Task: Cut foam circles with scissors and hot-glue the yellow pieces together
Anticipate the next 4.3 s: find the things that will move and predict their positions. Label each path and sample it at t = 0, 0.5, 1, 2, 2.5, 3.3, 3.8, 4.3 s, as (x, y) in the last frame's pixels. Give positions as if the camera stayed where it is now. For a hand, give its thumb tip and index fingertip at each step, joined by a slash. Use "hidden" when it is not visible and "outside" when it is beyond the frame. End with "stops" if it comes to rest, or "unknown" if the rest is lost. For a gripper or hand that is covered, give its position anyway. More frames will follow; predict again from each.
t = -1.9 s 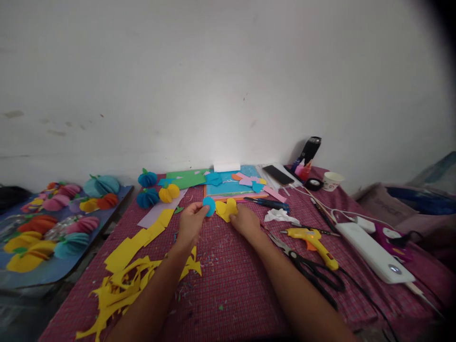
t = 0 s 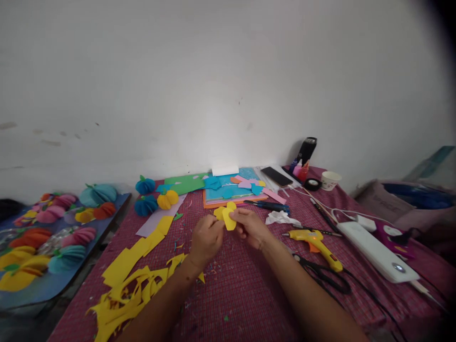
left hand: (220, 226)/(225, 228) (228, 225)/(227, 226) (226, 224)/(221, 228) (223, 223)/(221, 215) stops
right hand: (231, 213)/(232, 219) (227, 221)/(231, 226) (227, 219)/(232, 228) (228, 219)/(231, 226) (228, 220)/(233, 227) (229, 221)/(231, 226) (227, 226)/(234, 228) (226, 226)/(231, 218)

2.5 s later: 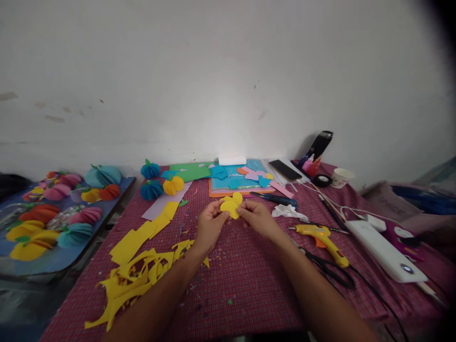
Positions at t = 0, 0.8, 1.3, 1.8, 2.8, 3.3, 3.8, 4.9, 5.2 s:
rounded yellow foam piece: hidden hidden hidden hidden hidden hidden (232, 221) (242, 240) (242, 240)
left hand: (231, 211)/(227, 201) (230, 210)/(226, 202) (227, 208)/(227, 202) (226, 207)/(227, 202) (227, 207)/(227, 202) (230, 218)/(228, 200) (232, 214)/(229, 202) (231, 210)/(230, 213) (232, 211)/(230, 215)

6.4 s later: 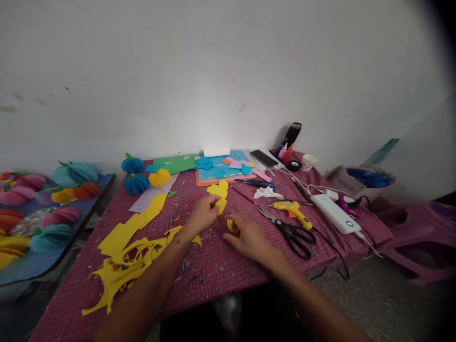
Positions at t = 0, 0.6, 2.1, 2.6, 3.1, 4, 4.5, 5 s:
rounded yellow foam piece: (232, 225) (236, 226) (235, 227) (236, 225) (236, 225) (235, 224) (237, 224) (253, 243)
rounded yellow foam piece: (221, 205) (230, 217) (233, 223) (233, 221) (233, 219) (223, 213) (237, 214) (236, 225)
left hand: (219, 207)/(225, 202) (229, 218)/(231, 209) (228, 229)/(235, 226) (232, 226)/(233, 229) (230, 220)/(231, 224) (215, 212)/(217, 215) (229, 218)/(239, 215) (231, 223)/(237, 216)
right hand: (233, 227)/(230, 217) (243, 218)/(237, 219) (244, 226)/(236, 222) (240, 231)/(234, 222) (244, 231)/(236, 217) (237, 233)/(234, 221) (246, 218)/(238, 215) (265, 248)/(248, 241)

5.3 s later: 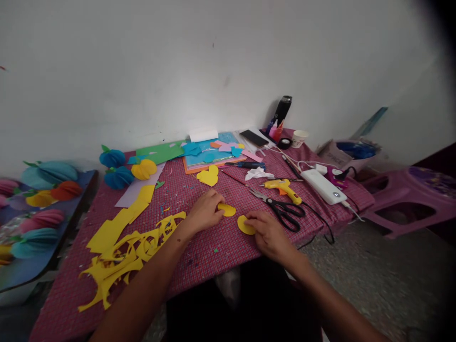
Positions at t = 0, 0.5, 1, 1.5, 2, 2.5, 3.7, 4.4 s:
yellow hot glue gun: (282, 187) (282, 187) (282, 187) (281, 185) (288, 180) (256, 187) hidden (246, 193)
left hand: (221, 209)/(224, 207) (230, 208)/(231, 203) (227, 201)/(224, 207) (221, 209)/(224, 204) (223, 211)/(227, 207) (220, 211)/(221, 208) stops
right hand: (258, 229)/(243, 224) (240, 212)/(238, 208) (256, 200)/(251, 200) (287, 193)/(287, 193) (283, 193)/(285, 195) (256, 197)/(250, 192) unknown

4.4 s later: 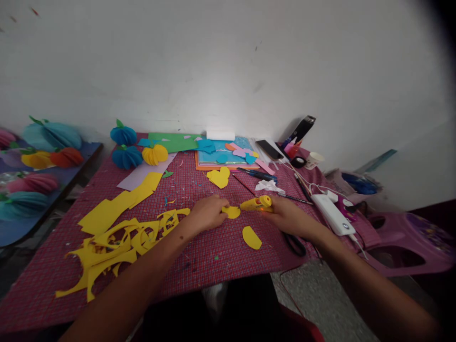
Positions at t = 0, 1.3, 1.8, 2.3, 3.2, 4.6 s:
yellow hot glue gun: (259, 204) (259, 208) (253, 210) (248, 208) (254, 209) (261, 202)
right hand: (262, 212)/(253, 210) (262, 217)/(258, 218) (256, 220)/(253, 221) (250, 218)/(246, 219) (256, 218)/(254, 220) (262, 214)/(255, 208)

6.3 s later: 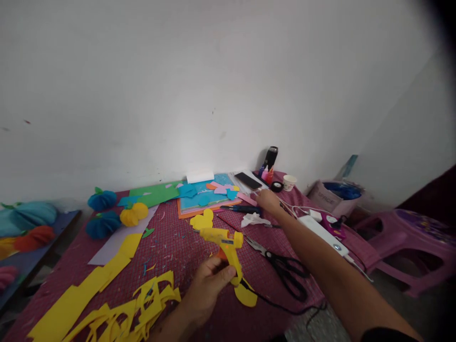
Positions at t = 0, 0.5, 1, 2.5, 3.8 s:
yellow hot glue gun: (227, 241) (228, 241) (226, 242) (234, 258) (234, 260)
left hand: (234, 268)/(240, 261) (236, 269)/(240, 266) (235, 267)/(239, 265) (245, 288)/(245, 278) (244, 288)/(246, 283)

